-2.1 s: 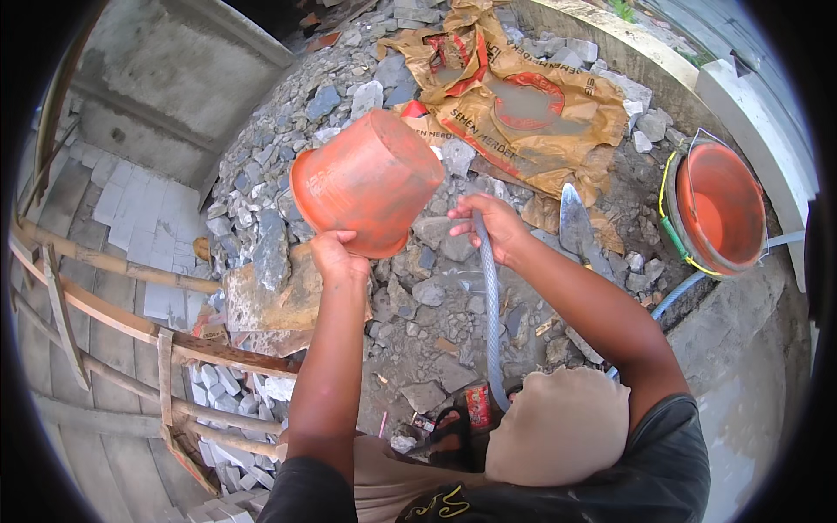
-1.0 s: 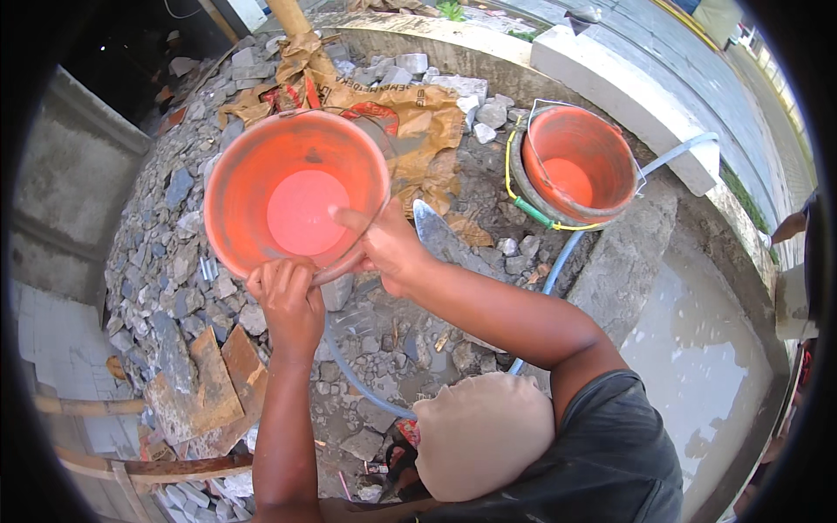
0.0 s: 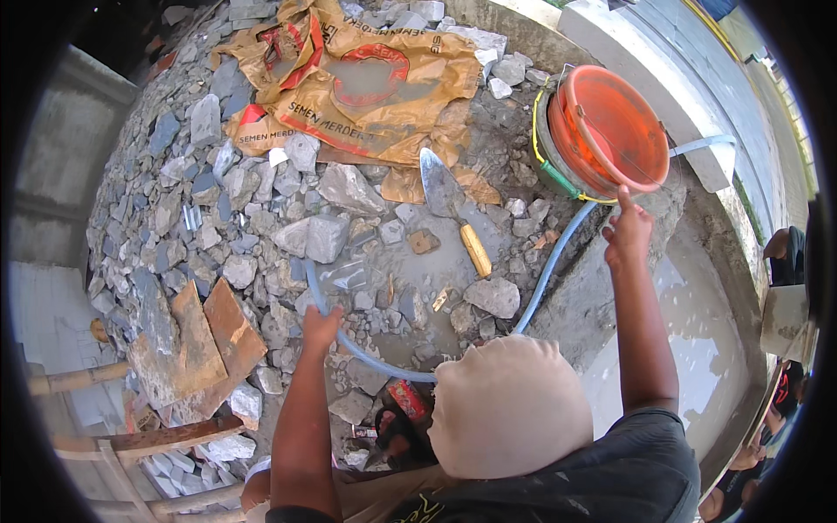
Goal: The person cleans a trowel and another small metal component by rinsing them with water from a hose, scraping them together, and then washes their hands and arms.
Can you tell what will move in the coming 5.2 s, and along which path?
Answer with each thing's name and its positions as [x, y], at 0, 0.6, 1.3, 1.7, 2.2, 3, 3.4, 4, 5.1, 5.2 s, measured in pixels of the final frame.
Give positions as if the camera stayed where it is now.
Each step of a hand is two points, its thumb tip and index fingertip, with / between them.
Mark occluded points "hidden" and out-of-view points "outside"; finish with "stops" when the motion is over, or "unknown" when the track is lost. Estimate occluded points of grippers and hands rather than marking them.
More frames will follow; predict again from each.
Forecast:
light blue water hose: [379, 366] [391, 392] [364, 368] stops
wooden-handled trowel: [449, 203] [439, 211] [408, 260] [397, 263] [398, 253] [406, 263] [404, 267] stops
small brown stone: [424, 241] [424, 241] [431, 242] [435, 243] [417, 264] [411, 230] [408, 256] [407, 232] [416, 247] [408, 231]
left hand: [336, 304]/[330, 308] [367, 313]/[359, 296] [415, 315]/[397, 306] [419, 296]/[412, 295] [419, 286]/[417, 287] [426, 295]/[421, 294] [422, 296]/[417, 296] [427, 297]/[419, 295] [425, 298]/[415, 292] [423, 300]/[412, 293]
right hand: [619, 186]/[618, 199] [437, 256]/[455, 244] [440, 257]/[436, 232] [442, 258]/[442, 227] [424, 279]/[417, 253] [429, 234]/[425, 205] [423, 262]/[396, 247] [423, 244]/[402, 223] [432, 248]/[411, 240] [426, 236]/[409, 221]

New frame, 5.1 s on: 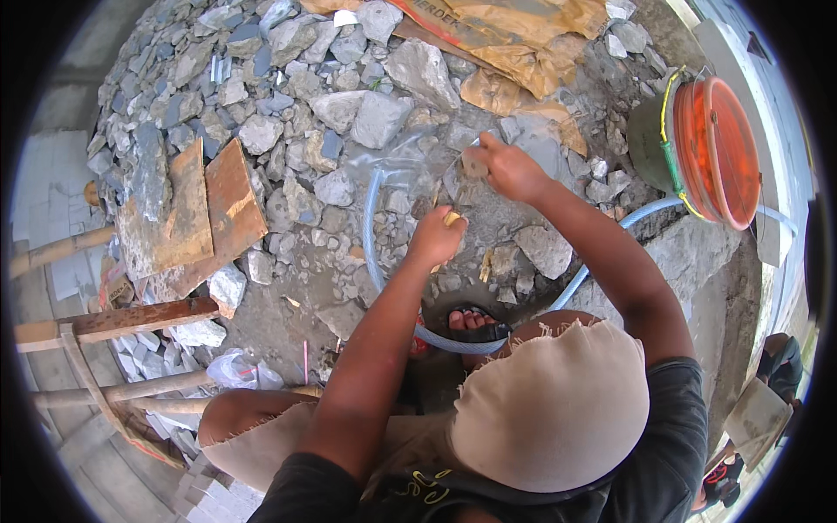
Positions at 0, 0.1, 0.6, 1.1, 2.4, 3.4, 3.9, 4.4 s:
light blue water hose: [379, 284] [379, 284] [379, 284] [379, 284] [390, 316] [364, 307] stops
wooden-handled trowel: [462, 184] [457, 185] [463, 184] [467, 153] [440, 126] [325, 165] [196, 168] [218, 188]
small brown stone: [473, 162] [472, 141] [481, 132] [530, 159] hidden hidden hidden [473, 194]
left hand: [465, 222]/[452, 211] [463, 223]/[449, 212] [465, 224]/[450, 212] [467, 184]/[457, 200] [380, 180]/[374, 177] [361, 194]/[368, 197] [233, 203]/[218, 210] [243, 218]/[223, 223]
right hand: [492, 171]/[471, 153] [491, 155]/[480, 131] [493, 153]/[481, 122] [526, 169]/[541, 147] [435, 175]/[434, 169] [370, 211]/[359, 192] [324, 181]/[310, 158] [266, 121]/[270, 109]

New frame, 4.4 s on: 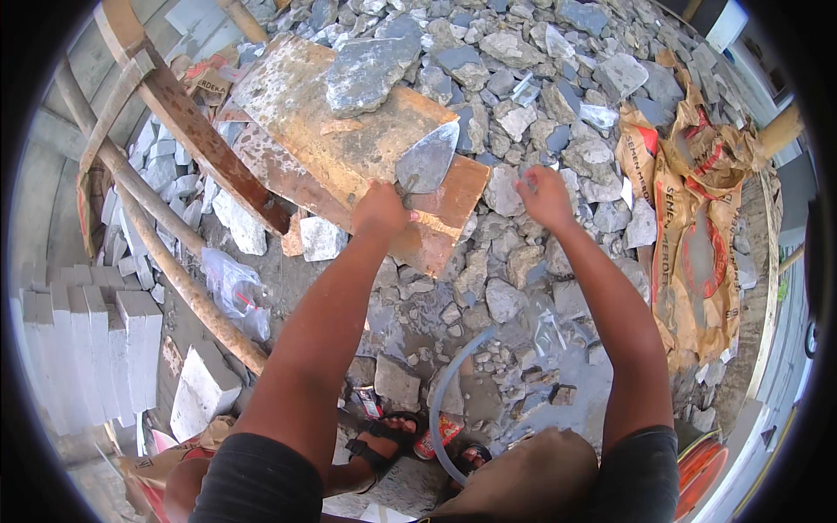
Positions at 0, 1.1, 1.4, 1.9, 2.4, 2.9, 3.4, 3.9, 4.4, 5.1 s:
wooden-handled trowel: [421, 167] [429, 168] [424, 162] [564, 335] [545, 409] stops
short silver metal channel piece: [526, 90] [554, 139] [608, 309] [611, 399] [563, 400] [568, 394] [586, 391] [580, 393] [570, 397] [573, 398]
left hand: [411, 217]/[387, 194] [417, 219]/[392, 196] [414, 213]/[392, 206] [535, 367]/[521, 360] [521, 426]/[514, 406] [525, 420]/[507, 403] [517, 419]/[509, 404] stops
right hand: [517, 185]/[527, 179] [557, 138]/[575, 134] [620, 307]/[627, 287] [611, 401]/[630, 389] [558, 407]/[576, 390] [568, 396]/[578, 382] [582, 397]/[582, 394] stops

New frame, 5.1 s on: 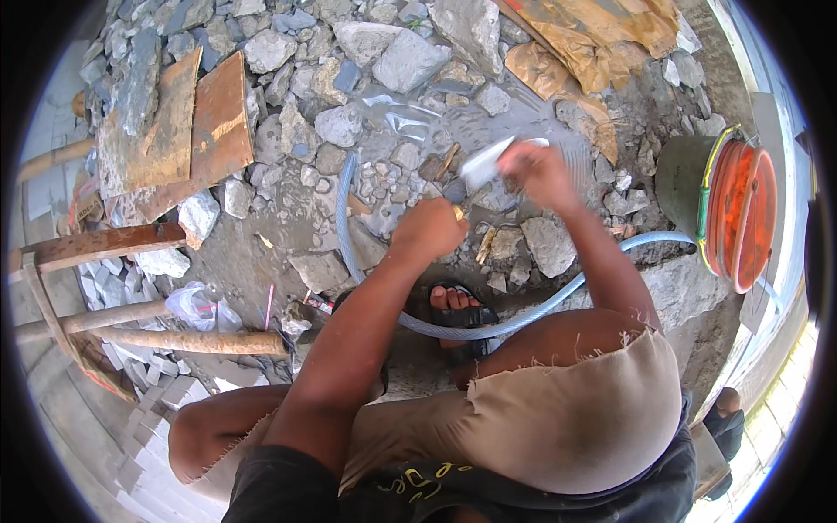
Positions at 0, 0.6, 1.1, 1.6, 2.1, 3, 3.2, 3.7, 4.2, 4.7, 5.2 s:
wooden-handled trowel: [489, 192] [479, 192] [478, 196] [476, 196] [474, 196] [482, 181] [481, 189] [486, 187] [484, 181] [481, 173] [475, 177]
short silver metal channel piece: [488, 163] [483, 169] [470, 180] [467, 180] [466, 181] [492, 141] [495, 169] [498, 164] [497, 159] [521, 133] [489, 148]
left hand: [458, 227]/[440, 222] [455, 226]/[435, 225] [454, 226]/[434, 224] [455, 223]/[431, 222] [454, 223]/[427, 222] [452, 222]/[429, 232] [462, 221]/[443, 240] [471, 218]/[453, 238] [474, 218]/[460, 237] [471, 216]/[461, 232] [472, 216]/[462, 228]
right hand: [503, 159]/[505, 158] [501, 164]/[501, 164] [492, 169]/[491, 169] [496, 165]/[496, 166] [485, 177]/[485, 176] [498, 161]/[496, 156] [505, 177]/[505, 169] [512, 166]/[509, 161] [523, 161]/[517, 153] [521, 152]/[519, 146] [512, 155]/[504, 146]

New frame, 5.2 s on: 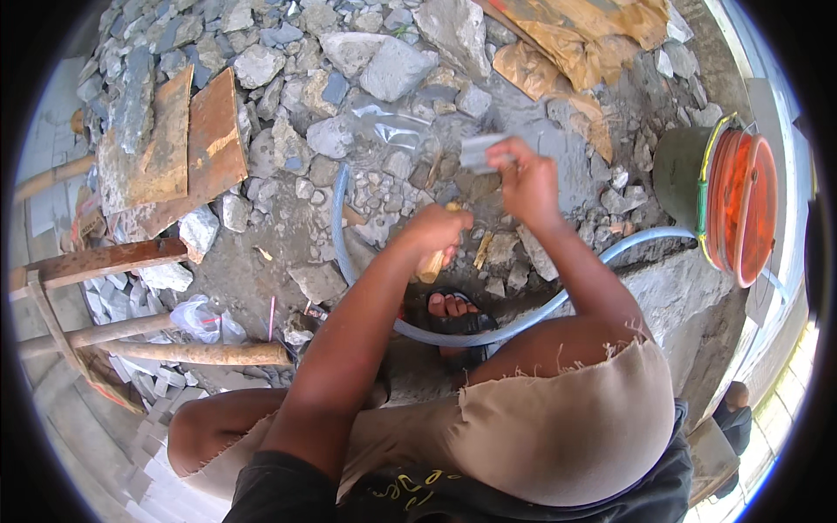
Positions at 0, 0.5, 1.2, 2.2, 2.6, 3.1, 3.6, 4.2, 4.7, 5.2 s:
short silver metal channel piece: [485, 153] [478, 159] [501, 128] [480, 144] [487, 134] [498, 128] [481, 142] [490, 129] [476, 147] [475, 162]
right hand: [509, 159]/[501, 150] [499, 163]/[481, 152] [511, 158]/[495, 146] [507, 160]/[489, 149] [509, 152]/[490, 138] [511, 156]/[495, 141] [497, 155]/[491, 147] [505, 153]/[490, 138] [507, 157]/[486, 145] [505, 164]/[486, 153]

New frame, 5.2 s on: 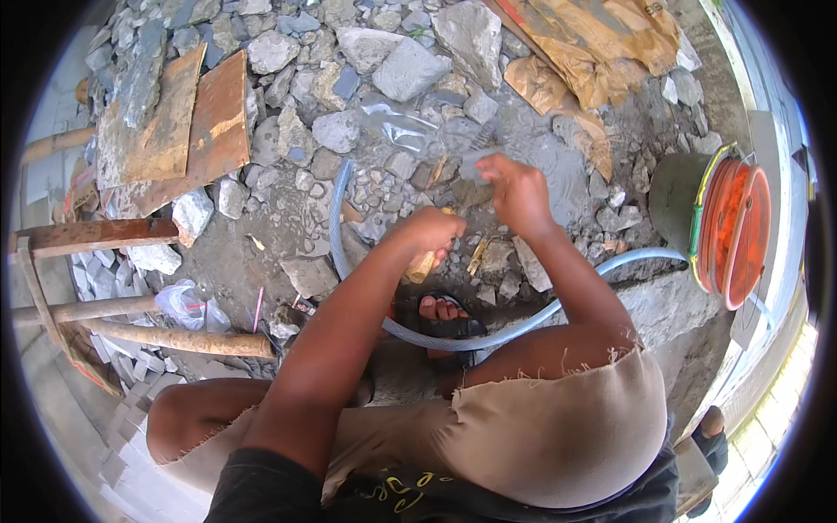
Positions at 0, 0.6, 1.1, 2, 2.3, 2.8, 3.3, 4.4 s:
wooden-handled trowel: [471, 188] [474, 181] [466, 185] [469, 186] [439, 161] [436, 147] [454, 135] [472, 121]
short silver metal channel piece: [479, 165] [490, 142] [468, 152] [504, 170] [558, 142] [515, 134] [514, 143] [524, 145]
left hand: [468, 227]/[459, 234] [464, 233]/[456, 241] [466, 224]/[457, 232] [463, 230]/[452, 240] [432, 205]/[431, 219] [415, 200]/[411, 228] [428, 197]/[423, 226] [453, 201]/[440, 221]
right hand: [508, 169]/[490, 156] [507, 167]/[489, 151] [495, 161]/[480, 148] [515, 172]/[513, 162] [568, 142]/[577, 127] [525, 130]/[534, 107] [541, 134]/[546, 113] [540, 155]/[543, 137]

